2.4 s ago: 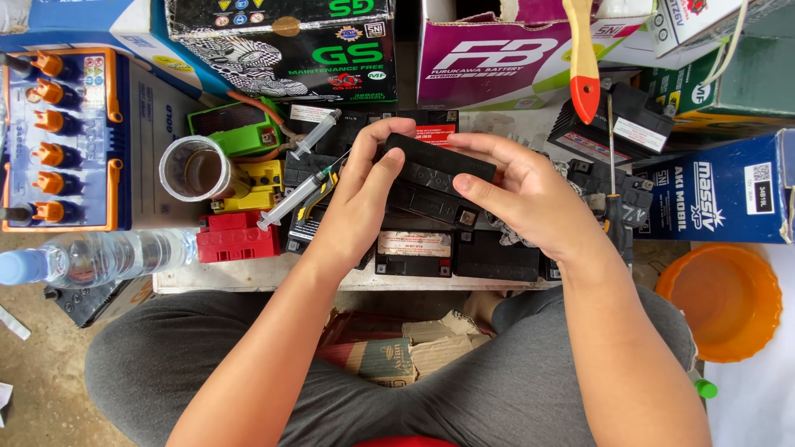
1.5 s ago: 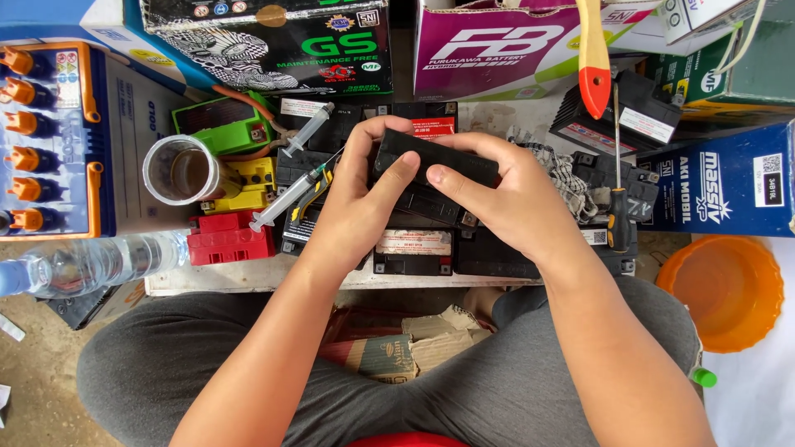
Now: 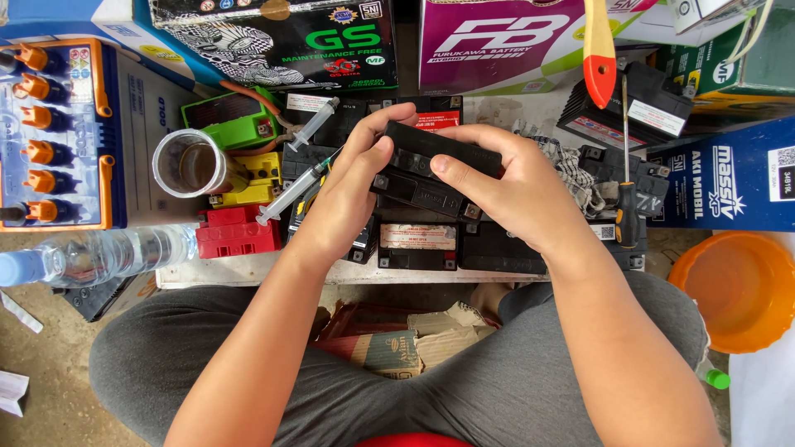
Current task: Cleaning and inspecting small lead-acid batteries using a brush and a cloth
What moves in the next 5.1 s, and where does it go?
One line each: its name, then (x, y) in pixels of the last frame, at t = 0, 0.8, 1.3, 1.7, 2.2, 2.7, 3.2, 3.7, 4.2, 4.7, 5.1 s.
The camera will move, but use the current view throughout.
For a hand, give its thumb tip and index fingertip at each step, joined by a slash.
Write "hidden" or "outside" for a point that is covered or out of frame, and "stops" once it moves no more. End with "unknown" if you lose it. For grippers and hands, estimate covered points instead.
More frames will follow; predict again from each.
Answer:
left hand: (387, 140)/(412, 111) (377, 156)/(412, 104) (388, 150)/(410, 107) (411, 155)/(417, 116) (413, 158)/(418, 122) (427, 163)/(416, 129) (443, 169)/(419, 130) (441, 173)/(419, 130) (451, 179)/(416, 101) (463, 186)/(421, 105) (416, 167)/(407, 110)
right hand: (436, 161)/(433, 135) (439, 161)/(431, 138) (437, 163)/(433, 135) (435, 164)/(431, 135) (444, 170)/(438, 137) (466, 180)/(451, 154) (463, 178)/(451, 155) (463, 176)/(456, 149) (477, 185)/(456, 170) (476, 189)/(462, 170) (464, 185)/(459, 163)

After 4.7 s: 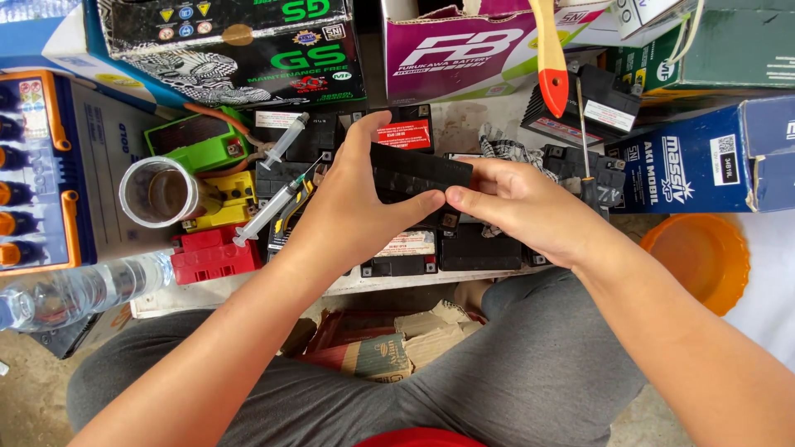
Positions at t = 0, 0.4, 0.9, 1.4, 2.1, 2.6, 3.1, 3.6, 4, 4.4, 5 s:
small black battery: (417, 181) (409, 184) (410, 186) (412, 186) (408, 184) (402, 184) (399, 185) (398, 183) (400, 184) (411, 185) (409, 184)
left hand: (437, 195)/(390, 117) (390, 179)/(377, 123) (392, 180)/(388, 137) (407, 185)/(392, 132) (392, 180)/(371, 123) (382, 177)/(368, 127) (364, 172)/(363, 126) (372, 176)/(374, 134) (370, 169)/(371, 128) (381, 173)/(381, 134) (388, 180)/(360, 126)
right hand: (450, 195)/(434, 177) (438, 193)/(431, 171) (432, 194)/(428, 182) (430, 190)/(435, 176) (414, 187)/(432, 165) (396, 190)/(412, 165) (397, 187)/(411, 154) (386, 178)/(403, 153) (385, 179)/(400, 150) (437, 191)/(440, 160) (453, 194)/(467, 142)

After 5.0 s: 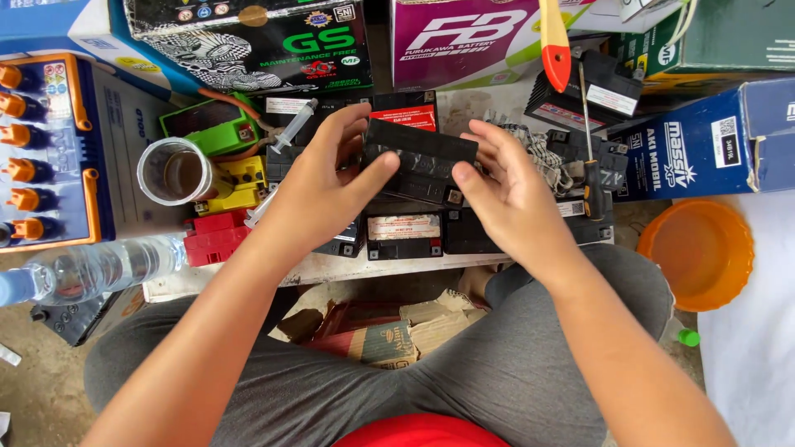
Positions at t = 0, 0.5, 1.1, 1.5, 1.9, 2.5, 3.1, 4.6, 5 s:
small black battery: (417, 163) (429, 169) (495, 145) (519, 131) (531, 124) (522, 107) (495, 98) stops
checkered cloth: (539, 159) (500, 160) (510, 196) (533, 204) (544, 211) (532, 214) (531, 210) (527, 197) (525, 198)
left hand: (398, 156)/(371, 107) (425, 214)/(445, 127) (487, 191)/(502, 104) (500, 175)/(523, 90) (503, 166)/(538, 84) (506, 150)/(519, 78) (471, 133)/(492, 78) (541, 123)/(553, 130) (530, 126)/(544, 132)
right hand: (460, 171)/(474, 123) (500, 200)/(497, 144) (512, 211)/(511, 185) (536, 218)/(516, 190) (518, 208)/(538, 159) (510, 182)/(534, 177) (512, 187)/(534, 169) (507, 191)/(535, 173) (505, 196)/(536, 170)

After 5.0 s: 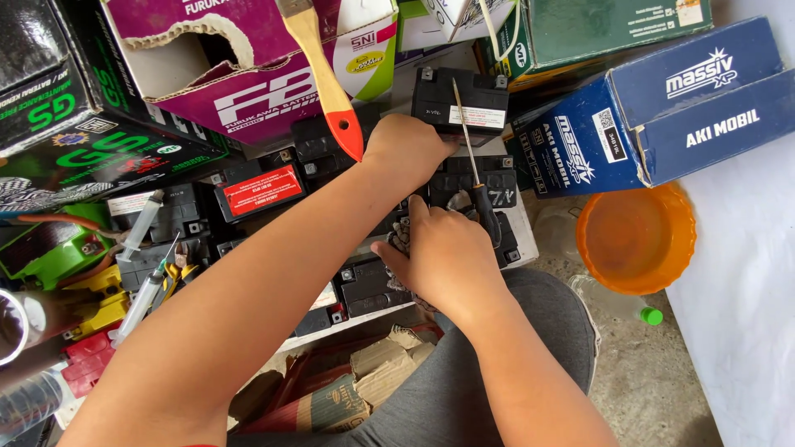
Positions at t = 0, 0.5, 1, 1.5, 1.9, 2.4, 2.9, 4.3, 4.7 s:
checkered cloth: (405, 248) (407, 247) (416, 253) (401, 245) (373, 223) (398, 235) (399, 235) (416, 238) (411, 243)
black battery cover strip: hidden hidden (397, 193) (359, 196) (340, 144) (363, 208) (368, 201) (374, 208) (372, 208)
left hand: (416, 151)/(435, 153) (417, 144)/(441, 146) (363, 199)/(368, 168) (333, 204)/(336, 191) (310, 157)/(307, 122) (334, 216)/(340, 203) (336, 210)/(335, 203) (340, 210)/(328, 186) (336, 211)/(329, 187)
right hand: (383, 251)/(418, 209) (382, 251)/(418, 208) (384, 244)/(420, 217) (374, 227)/(412, 180) (346, 213)/(366, 148) (383, 212)/(395, 186) (394, 225)/(390, 195) (378, 255)/(395, 206) (375, 260)/(398, 208)

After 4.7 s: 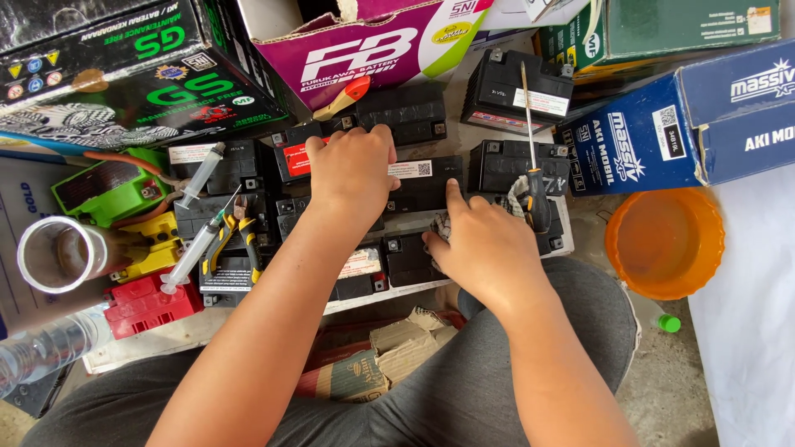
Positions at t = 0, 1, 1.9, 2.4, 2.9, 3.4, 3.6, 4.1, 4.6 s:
checkered cloth: (466, 221) (450, 228) (451, 229) (454, 234) (454, 234) (314, 222) (341, 213) (350, 208) (353, 208)
wooden brush with red tip: (340, 99) (340, 99) (339, 75) (368, 101) (372, 117) stops
left hand: (388, 185)/(384, 160) (382, 159)/(380, 141) (328, 70)/(338, 37) (316, 106)/(305, 96) (299, 158)/(293, 130) (285, 252)/(250, 207) (295, 253)/(266, 211) (283, 256)/(254, 217) (276, 262)/(252, 216)
right hand: (431, 233)/(453, 187) (433, 215)/(459, 176) (427, 214)/(456, 176) (426, 213)/(451, 185) (438, 198)/(444, 189) (326, 233)/(317, 202) (349, 212)/(347, 184) (332, 219)/(338, 188) (336, 210)/(345, 185)

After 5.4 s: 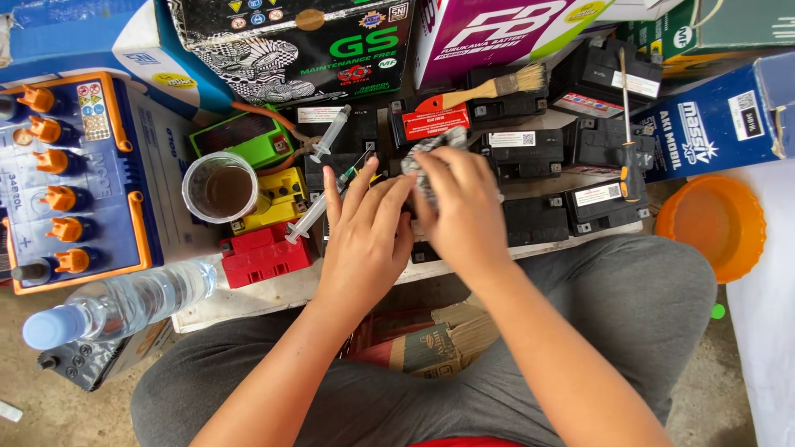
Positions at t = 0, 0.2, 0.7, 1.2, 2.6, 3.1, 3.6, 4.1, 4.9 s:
checkered cloth: (437, 168) (479, 162) (447, 168) (444, 169) (446, 170) (482, 161) (485, 157) (486, 157) (474, 160)
syringe with green needle hub: (313, 214) (318, 202) (329, 175) (329, 174) (336, 177) (328, 197) stops
left hand: (402, 213)/(412, 176) (369, 204)/(379, 168) (328, 199)/(335, 177) (330, 194)/(339, 172) (335, 196)/(336, 166) (427, 217)/(433, 184) (419, 237)/(428, 189) (414, 246)/(429, 189) (414, 247)/(428, 189)
right hand: (415, 183)/(416, 156) (461, 163)/(476, 141) (430, 170)/(444, 147) (429, 169)/(445, 152) (429, 176)/(446, 155) (462, 166)/(477, 143) (470, 167)/(474, 146) (473, 168)/(474, 142) (459, 178)/(458, 151)

